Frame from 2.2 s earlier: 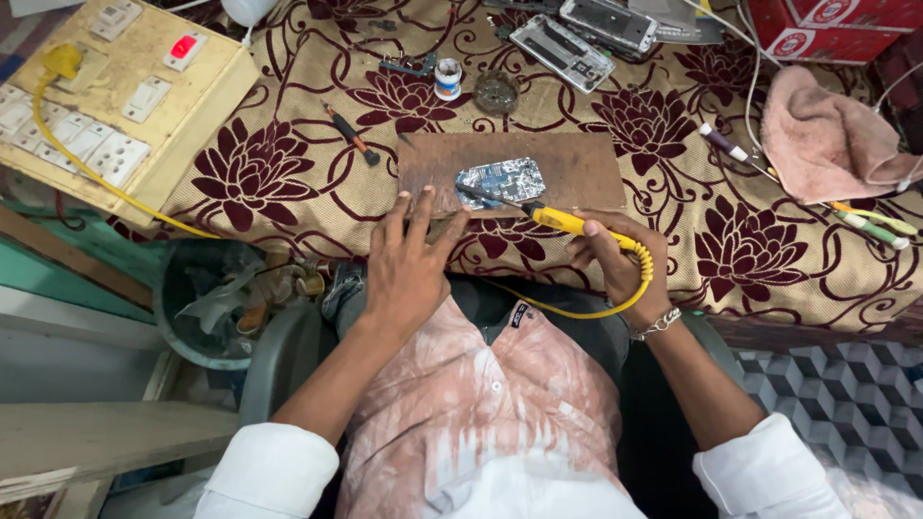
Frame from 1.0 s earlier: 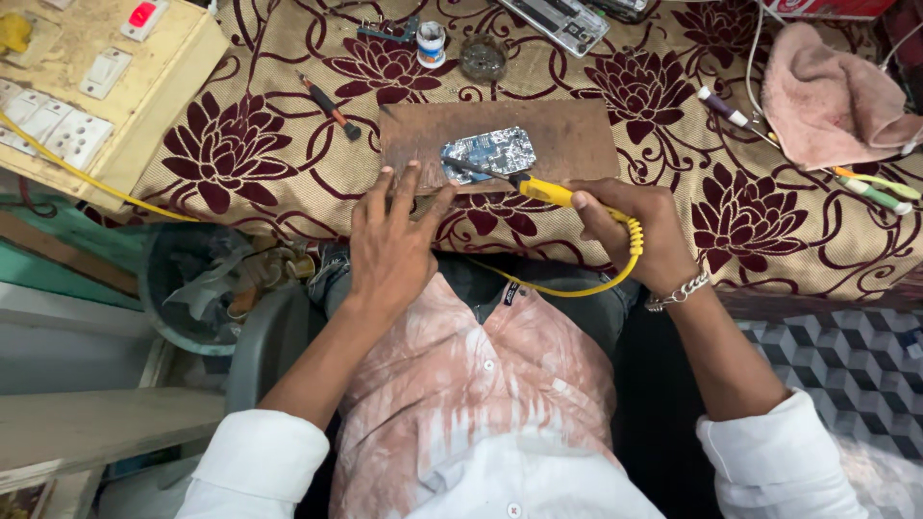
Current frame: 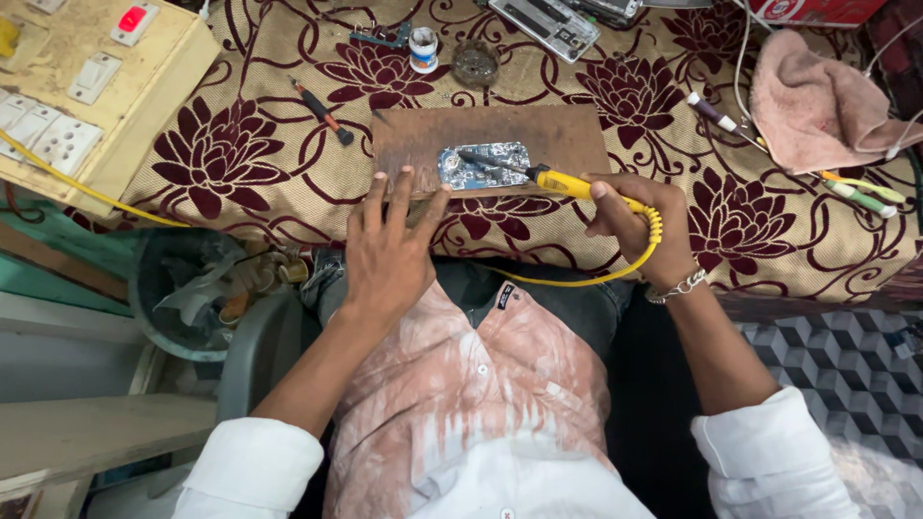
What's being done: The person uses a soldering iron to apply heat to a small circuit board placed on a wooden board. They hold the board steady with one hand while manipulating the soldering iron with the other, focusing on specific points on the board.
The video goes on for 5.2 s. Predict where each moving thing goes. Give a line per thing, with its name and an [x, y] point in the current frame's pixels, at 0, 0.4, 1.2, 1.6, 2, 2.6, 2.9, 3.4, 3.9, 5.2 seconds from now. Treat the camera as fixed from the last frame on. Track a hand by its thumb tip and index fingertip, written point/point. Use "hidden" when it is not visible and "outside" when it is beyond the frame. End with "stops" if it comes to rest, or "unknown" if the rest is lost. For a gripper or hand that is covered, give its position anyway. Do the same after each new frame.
yellow soldering iron: [560, 183] [573, 177] [579, 174] [579, 179] [571, 175] [564, 180] [568, 178] stops
right hand: [597, 187]/[585, 185] [611, 176]/[593, 185] [614, 184]/[602, 170] [622, 182]/[603, 170] [606, 184]/[593, 169] [594, 190]/[586, 172] [600, 186]/[589, 172] [600, 185]/[589, 171] [599, 184]/[589, 169] [607, 179]/[595, 168]

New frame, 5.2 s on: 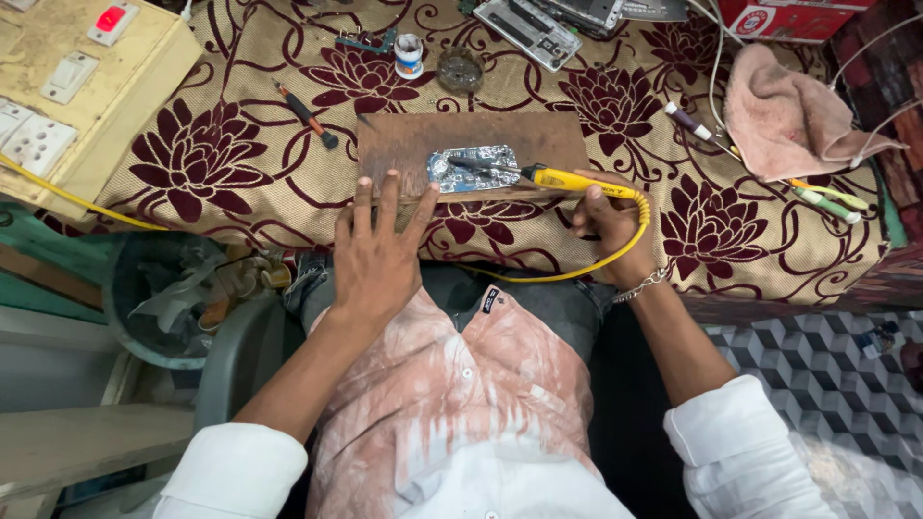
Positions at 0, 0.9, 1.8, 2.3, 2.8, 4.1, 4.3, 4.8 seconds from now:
yellow soldering iron: [555, 179] [590, 170] [620, 158] [616, 173] [608, 173] [608, 174] [609, 178] [617, 180]
right hand: [590, 185]/[578, 174] [648, 165]/[609, 174] [684, 164]/[629, 178] [663, 162]/[641, 175] [651, 159]/[630, 168] [651, 162]/[633, 169] [655, 165]/[635, 173] [662, 167]/[646, 174]

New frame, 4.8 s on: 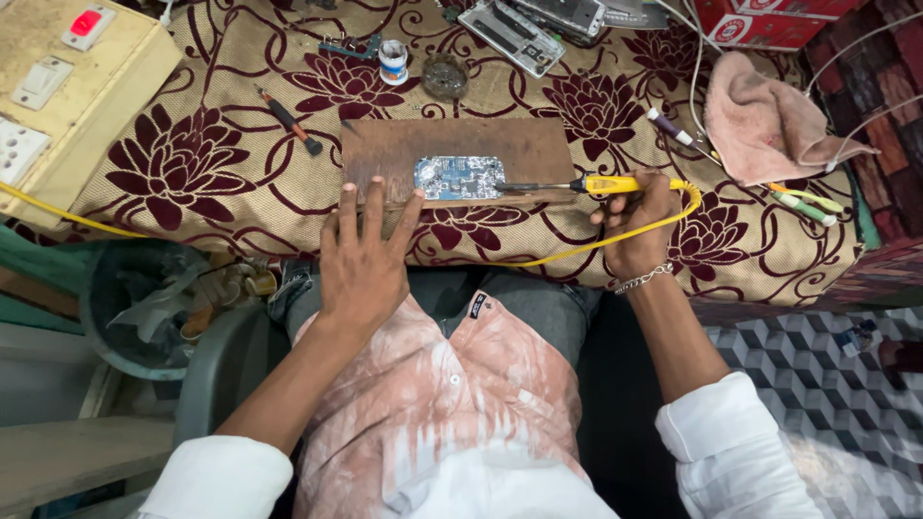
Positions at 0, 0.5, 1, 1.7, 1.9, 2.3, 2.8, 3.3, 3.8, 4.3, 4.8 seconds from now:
yellow soldering iron: [603, 185] [598, 185] [599, 182] [602, 189] [596, 189] [607, 189] [600, 188] [599, 179] [600, 180] [592, 173] [587, 173]
right hand: [646, 171]/[630, 179] [642, 169]/[629, 178] [651, 170]/[629, 177] [651, 174]/[631, 183] [646, 175]/[627, 182] [657, 173]/[634, 182] [648, 173]/[631, 181] [646, 166]/[624, 177] [647, 165]/[625, 177] [634, 159]/[614, 174] [628, 161]/[611, 176]

